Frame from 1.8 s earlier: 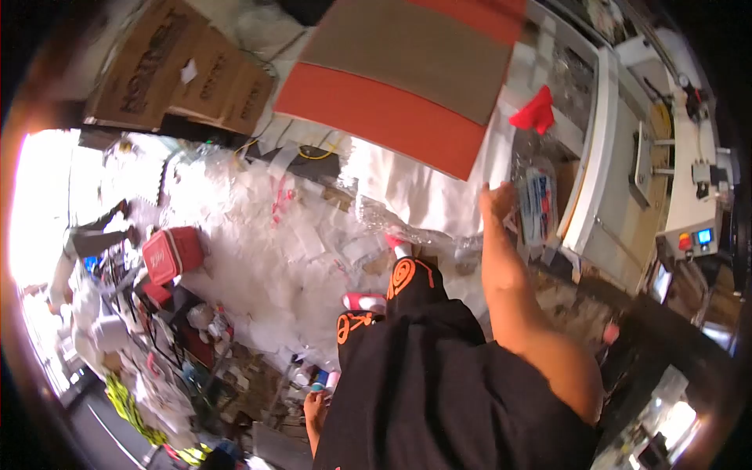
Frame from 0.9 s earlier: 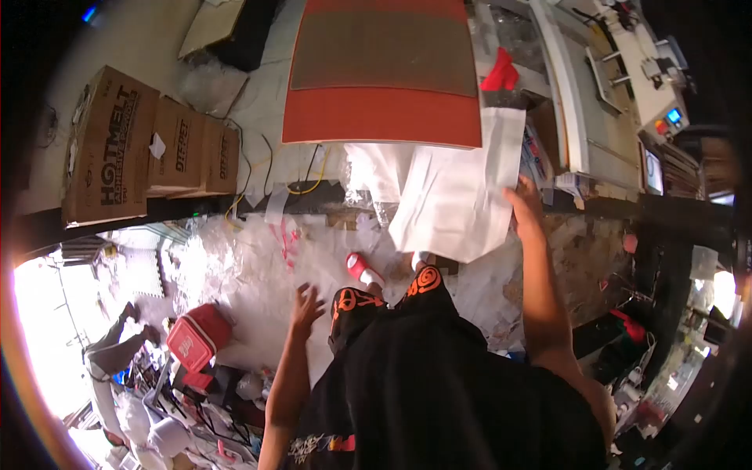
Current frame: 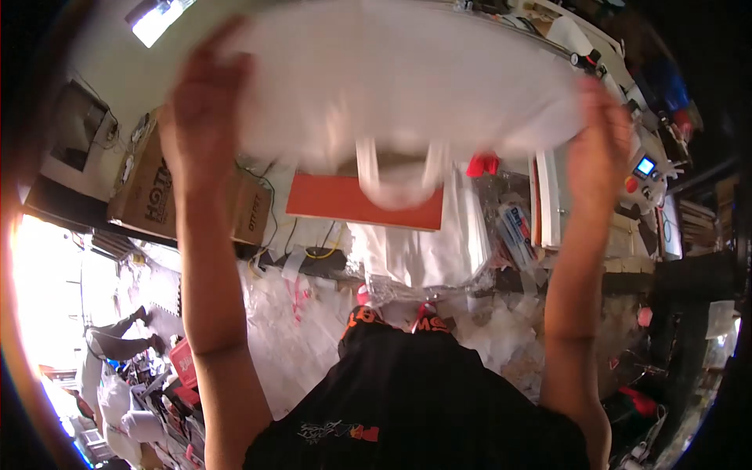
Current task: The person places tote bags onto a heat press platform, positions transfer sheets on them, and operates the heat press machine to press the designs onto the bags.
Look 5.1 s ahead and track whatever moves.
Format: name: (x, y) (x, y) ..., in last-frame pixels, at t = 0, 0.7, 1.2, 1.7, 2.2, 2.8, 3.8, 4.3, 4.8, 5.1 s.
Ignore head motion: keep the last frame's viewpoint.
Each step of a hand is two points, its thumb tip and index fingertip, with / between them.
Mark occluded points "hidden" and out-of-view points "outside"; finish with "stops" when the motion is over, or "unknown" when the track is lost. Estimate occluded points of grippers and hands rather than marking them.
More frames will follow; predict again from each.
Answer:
white tote bag: (405, 80) (376, 148) (373, 152) (372, 152) (375, 163) stops
DepED logo transfer sheet: hidden hidden hidden hidden hidden (516, 235) (526, 233) (477, 294) (376, 135) (373, 135)
left hand: (241, 69)/(240, 52) (308, 154)/(312, 143) (304, 163)/(306, 152) (303, 166)/(301, 154) (264, 214)/(262, 212) (366, 336)/(359, 337) (373, 330)/(367, 328) (456, 282)/(454, 267) (341, 137)/(339, 138) (339, 131)/(335, 130)
right hand: (584, 105)/(578, 91) (427, 153)/(430, 144) (424, 160)/(425, 149) (424, 161)/(425, 155) (484, 218)/(487, 211) (526, 218)/(529, 219) (543, 220)/(545, 220) (489, 279)/(486, 271) (420, 148)/(425, 130) (401, 153)/(408, 132)

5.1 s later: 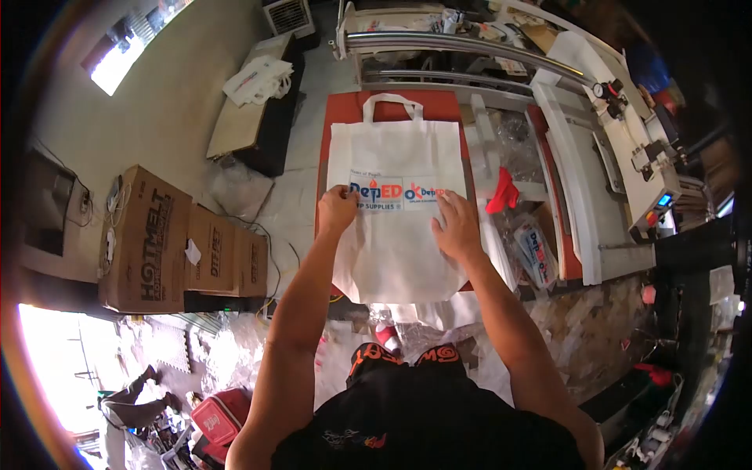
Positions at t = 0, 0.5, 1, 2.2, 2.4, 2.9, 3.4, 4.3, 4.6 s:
sliding heat press head: (609, 162) (609, 162) (609, 162) (605, 172) (584, 169) (451, 174) (381, 165) stops
left hand: (355, 190)/(348, 187) (353, 223)/(349, 200) (353, 223)/(350, 202) (330, 379)/(325, 379) (347, 370)/(344, 372) (399, 407)/(398, 408) (398, 430)/(399, 428) (501, 395)/(494, 396) (500, 400)/(495, 402)
right hand: (436, 216)/(442, 191) (435, 221)/(441, 197) (437, 222)/(443, 198) (615, 232)/(625, 228) (594, 250)/(602, 242) (504, 259)/(511, 245) (477, 281)/(475, 251) (615, 189)/(615, 182) (615, 193)/(615, 190)

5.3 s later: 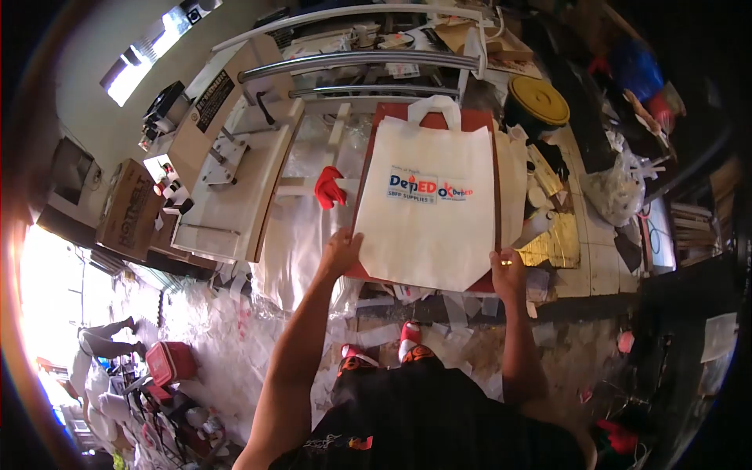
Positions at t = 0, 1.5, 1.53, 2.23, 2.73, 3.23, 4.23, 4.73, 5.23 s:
printed white tote bags: (428, 202) (427, 202) (427, 202) (432, 200) (332, 304) outside outside outside outside
left hand: (359, 233)/(348, 225) (311, 353)/(307, 353) (310, 347)/(305, 346) (369, 221)/(355, 224) (290, 336)/(296, 324) outside outside outside outside
right hand: (489, 252)/(497, 251) (413, 197)/(411, 180) (418, 195)/(415, 179) (489, 241)/(489, 246) (438, 294)/(426, 285) (250, 452)/(251, 446) outside outside (283, 442)/(284, 439)

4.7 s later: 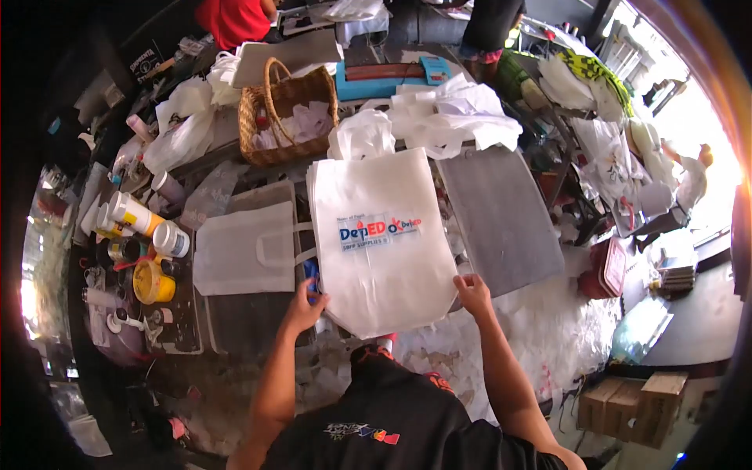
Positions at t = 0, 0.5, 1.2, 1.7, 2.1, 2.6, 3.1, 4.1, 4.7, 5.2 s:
printed white tote bags: (380, 241) (411, 282) hidden hidden hidden hidden hidden hidden hidden hidden
left hand: (328, 294)/(315, 279) (510, 354)/(532, 336) (505, 424)/(512, 415) (538, 447)/(537, 440) (537, 448)/(536, 440) outside unknown
right hand: (457, 277)/(462, 278) (498, 412)/(496, 412) outside outside outside outside unknown

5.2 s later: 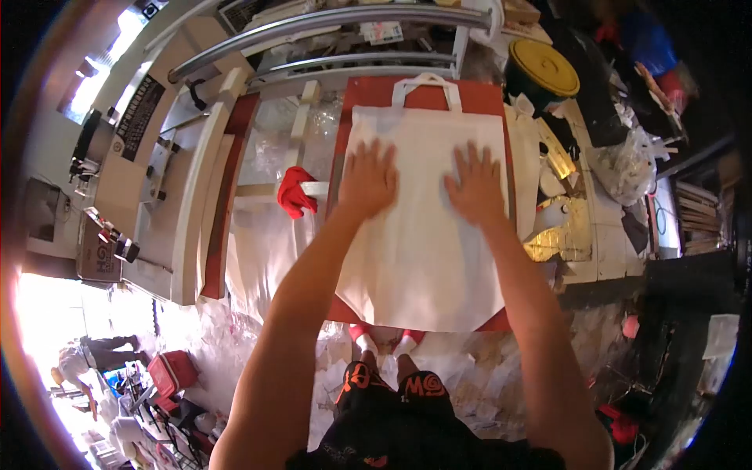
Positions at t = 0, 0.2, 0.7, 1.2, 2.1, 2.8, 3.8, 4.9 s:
white tote bag: (423, 217) (427, 212) (420, 221) (405, 241) (412, 229) (422, 212) (393, 228) (403, 229)
left hand: (396, 177)/(391, 149) (387, 259)/(383, 222) (346, 275)/(327, 259) (345, 269)/(326, 255) (364, 252)/(352, 230) (363, 249)/(356, 230) (367, 273)/(351, 238) (372, 270)/(353, 233)
right hand: (451, 178)/(462, 149) (468, 257)/(482, 222) (490, 276)/(513, 263) (491, 276)/(499, 255) (442, 293)/(439, 279) (454, 183)/(465, 155) (457, 295)/(464, 272) (461, 293)/(468, 272)

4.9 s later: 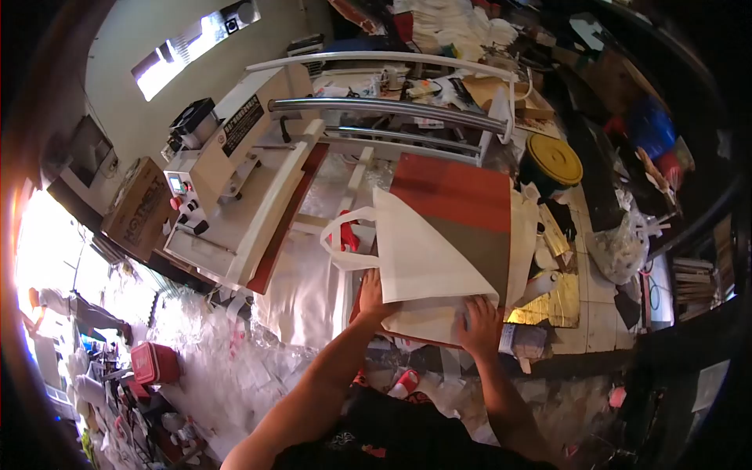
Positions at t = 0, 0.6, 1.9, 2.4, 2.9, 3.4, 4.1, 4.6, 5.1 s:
white tote bag: (429, 264) (430, 266) (443, 252) (441, 248) (442, 242) (444, 252) (444, 261) stops
left hand: (399, 294)/(392, 263) (401, 292)/(397, 266) (442, 273)/(441, 249) (441, 271)/(441, 246) (441, 272)/(442, 247) (439, 271)/(440, 245) (389, 271)/(381, 253) (378, 269)/(378, 256) (426, 272)/(426, 251)
right hand: (464, 315)/(471, 298) (435, 293)/(432, 278) (465, 224)/(470, 214) (447, 175)/(449, 167) (457, 161)/(461, 159) (464, 272)/(474, 250) (491, 285)/(502, 274) (497, 288)/(502, 280) (495, 288)/(500, 280)

